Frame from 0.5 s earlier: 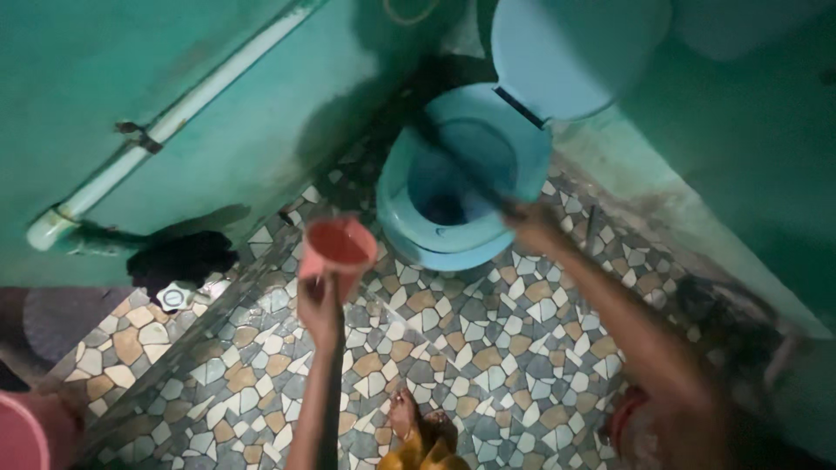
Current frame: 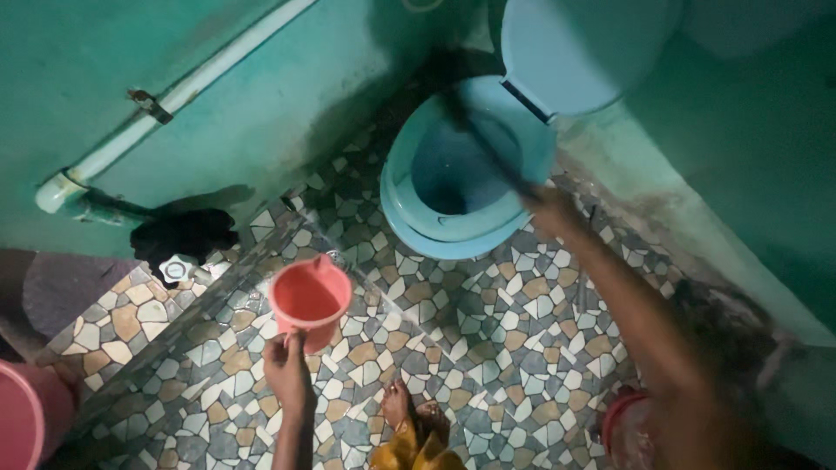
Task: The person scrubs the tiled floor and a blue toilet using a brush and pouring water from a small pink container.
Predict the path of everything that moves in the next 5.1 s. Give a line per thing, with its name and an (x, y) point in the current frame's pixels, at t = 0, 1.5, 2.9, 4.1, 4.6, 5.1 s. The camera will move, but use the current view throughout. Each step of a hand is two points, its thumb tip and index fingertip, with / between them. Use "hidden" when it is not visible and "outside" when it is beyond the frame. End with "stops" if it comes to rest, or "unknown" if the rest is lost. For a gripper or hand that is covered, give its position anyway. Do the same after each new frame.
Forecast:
small pink plastic mug: (310, 300) (318, 387) (376, 373) (374, 338) (382, 320) (333, 284)
long-handled dark scrub brush: (494, 154) (463, 292) (557, 294) (570, 205) (542, 173) (508, 151)
left hand: (293, 332)/(294, 336) (325, 430)/(327, 436) (357, 417)/(360, 422) (362, 382)/(363, 387) (365, 366)/(367, 367) (307, 332)/(315, 339)
right hand: (524, 204)/(525, 199) (497, 370)/(503, 347) (560, 342)/(560, 351) (572, 268)/(581, 248) (554, 239)/(558, 225) (508, 206)/(520, 183)

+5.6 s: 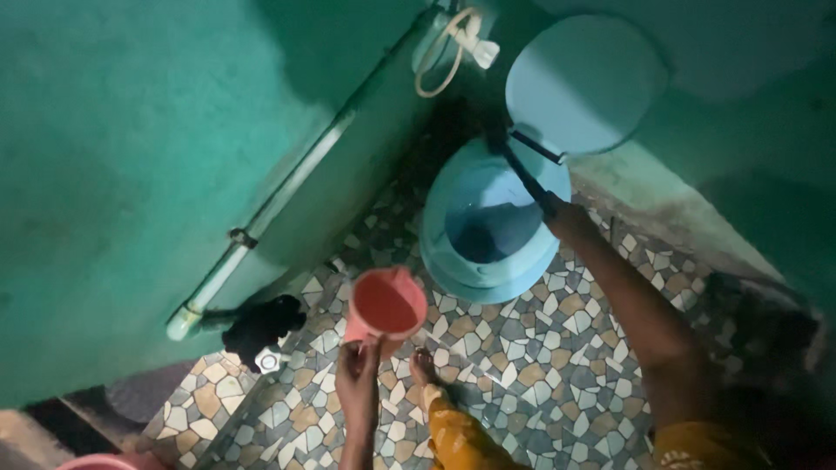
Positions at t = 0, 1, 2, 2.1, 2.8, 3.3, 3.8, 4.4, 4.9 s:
small pink plastic mug: (387, 308) (391, 259) (380, 244) (376, 245) (378, 268) (379, 257) (377, 273) (395, 282) (405, 281)
long-handled dark scrub brush: (525, 176) (530, 207) (449, 338) (418, 337) (427, 322) (384, 309) (382, 327) (422, 346) (440, 344)
left hand: (373, 345)/(369, 348) (372, 280)/(364, 277) (353, 245)/(353, 246) (351, 244)/(354, 246) (357, 264)/(360, 265) (359, 259)/(366, 257) (359, 272)/(366, 272) (369, 278)/(374, 278) (382, 271)/(384, 276)
right hand: (541, 216)/(541, 200) (514, 247)/(523, 238) (414, 366)/(411, 367) (380, 367)/(401, 361) (386, 343)/(396, 342) (348, 318)/(372, 328) (328, 342)/(363, 344) (363, 366)/(406, 363) (376, 384)/(424, 379)

